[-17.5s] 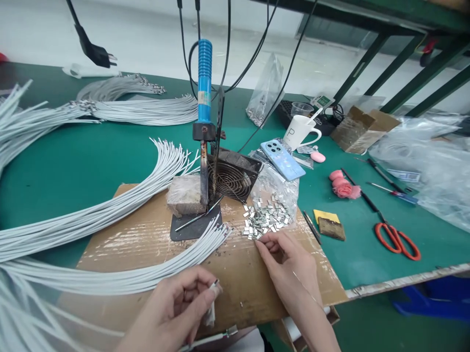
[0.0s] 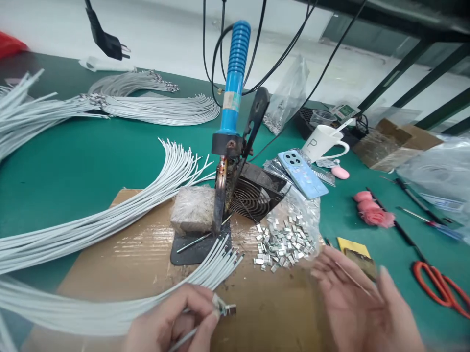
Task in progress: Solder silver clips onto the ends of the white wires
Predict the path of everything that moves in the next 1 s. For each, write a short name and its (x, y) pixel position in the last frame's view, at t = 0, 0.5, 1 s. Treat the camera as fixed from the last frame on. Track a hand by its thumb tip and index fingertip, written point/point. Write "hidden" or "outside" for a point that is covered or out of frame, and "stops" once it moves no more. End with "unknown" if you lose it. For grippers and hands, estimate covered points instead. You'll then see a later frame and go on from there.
brown cleaning sponge: (361, 264) (354, 262) (303, 253)
right hand: (373, 264)/(327, 257) (367, 260)/(375, 270) (316, 265)/(327, 255)

